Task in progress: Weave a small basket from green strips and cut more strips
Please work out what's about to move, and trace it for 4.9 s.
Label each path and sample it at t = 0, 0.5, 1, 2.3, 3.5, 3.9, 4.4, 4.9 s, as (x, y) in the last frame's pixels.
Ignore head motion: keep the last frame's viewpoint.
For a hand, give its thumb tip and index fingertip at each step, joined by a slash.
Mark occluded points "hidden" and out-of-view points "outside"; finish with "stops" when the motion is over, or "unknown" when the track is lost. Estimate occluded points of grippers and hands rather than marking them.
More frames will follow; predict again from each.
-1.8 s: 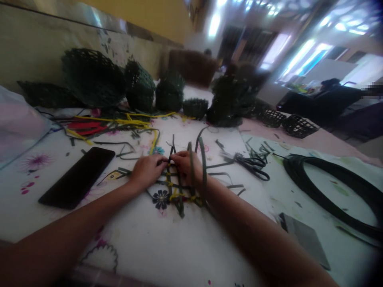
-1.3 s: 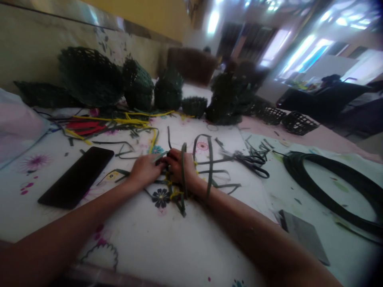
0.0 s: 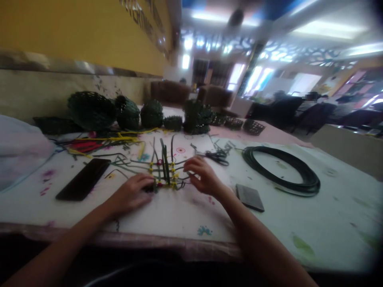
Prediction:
left hand: (150, 195)/(156, 182) (153, 192)/(158, 189) (149, 192)/(150, 192) (146, 192)/(150, 192) (151, 176)/(150, 178) (154, 176)/(151, 179) (151, 178)/(149, 178) (150, 193)/(156, 191)
right hand: (191, 175)/(184, 174) (176, 184)/(176, 186) (176, 187)/(173, 192) (174, 187)/(168, 189) (175, 186)/(169, 189) (174, 185)/(169, 188) (173, 185)/(171, 190) (173, 185)/(172, 191)

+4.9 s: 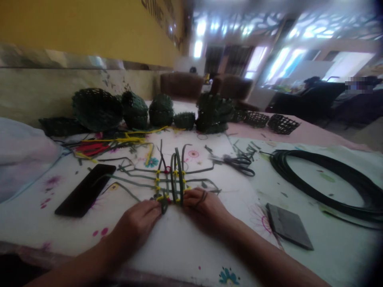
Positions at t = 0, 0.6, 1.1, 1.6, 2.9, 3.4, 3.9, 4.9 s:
left hand: (158, 215)/(164, 213) (152, 206)/(159, 211) (155, 204)/(156, 203) (150, 199)/(154, 197) (153, 190)/(156, 190) (155, 188)/(156, 188) (156, 181)/(162, 176) (165, 208)/(167, 205)
right hand: (185, 205)/(185, 211) (187, 204)/(185, 211) (186, 208)/(178, 201) (182, 208)/(174, 201) stops

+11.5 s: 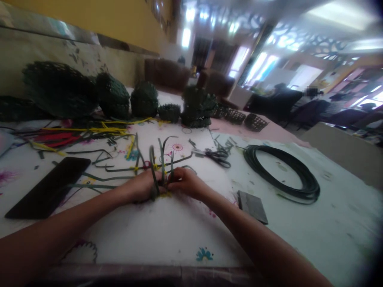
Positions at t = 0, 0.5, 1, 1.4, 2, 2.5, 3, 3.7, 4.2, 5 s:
partly woven green strip basket with yellow and red ties: (151, 177) (147, 177) (148, 177) (152, 176) (156, 183) (153, 187) (153, 180) stops
left hand: (165, 191)/(163, 190) (164, 190)/(164, 190) (164, 190)/(163, 191) (159, 192)/(159, 194) (139, 218)/(148, 209) (142, 216)/(147, 214) (145, 214)/(150, 208) (138, 205)/(142, 206) (141, 196)/(142, 196) (143, 193)/(143, 194)
right hand: (169, 187)/(170, 187) (167, 185)/(168, 186) (166, 185)/(175, 187) (189, 193)/(187, 196) (173, 232)/(164, 230) (154, 249)/(153, 248) (186, 206)/(183, 201) (155, 205)/(150, 203) (148, 205)/(154, 209) (150, 198)/(154, 196)

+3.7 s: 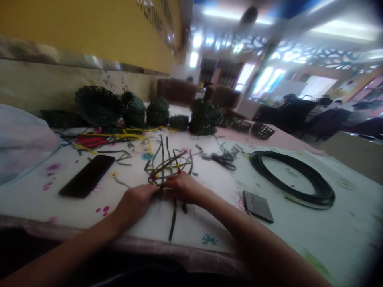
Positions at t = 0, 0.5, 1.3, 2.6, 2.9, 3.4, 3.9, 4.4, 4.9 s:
partly woven green strip basket with yellow and red ties: (167, 175) (169, 175) (166, 174) (170, 177) (169, 177) (169, 174) (170, 175) (175, 175) (178, 170)
left hand: (153, 193)/(156, 194) (156, 186)/(157, 187) (157, 184)/(157, 186) (153, 197)/(157, 191) (170, 197)/(176, 186) (167, 191)/(172, 189) (174, 194)/(174, 192) (182, 193)/(184, 194) (183, 183)/(182, 183)
right hand: (167, 194)/(163, 192) (161, 193)/(166, 196) (162, 189)/(167, 187) (175, 193)/(175, 198) (178, 191)/(178, 196) (173, 184)/(176, 186) (179, 177)/(179, 181) (191, 189)/(190, 191) (189, 189)/(185, 188)

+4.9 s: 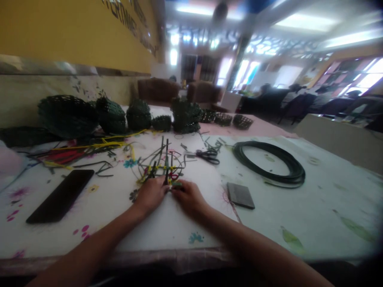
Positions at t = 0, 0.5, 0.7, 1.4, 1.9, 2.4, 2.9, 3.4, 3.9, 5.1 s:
partly woven green strip basket with yellow and red ties: (160, 175) (162, 171) (161, 175) (158, 177) (154, 178) (154, 174) (151, 181) (152, 183) (154, 180) (156, 172)
left hand: (167, 186)/(166, 186) (170, 184)/(170, 187) (166, 186)/(167, 182) (160, 202)/(159, 196) (152, 201)/(155, 199) (153, 192)/(152, 191) (144, 193)/(142, 184) (156, 218)/(164, 207) (158, 198)/(160, 200) (161, 187)/(159, 186)
right hand: (173, 191)/(170, 191) (174, 191)/(171, 191) (174, 188)/(172, 190) (171, 191)/(167, 193) (161, 200)/(156, 200) (158, 189)/(157, 191) (165, 207)/(163, 210) (181, 202)/(180, 200) (168, 195)/(167, 203) (168, 185)/(169, 187)

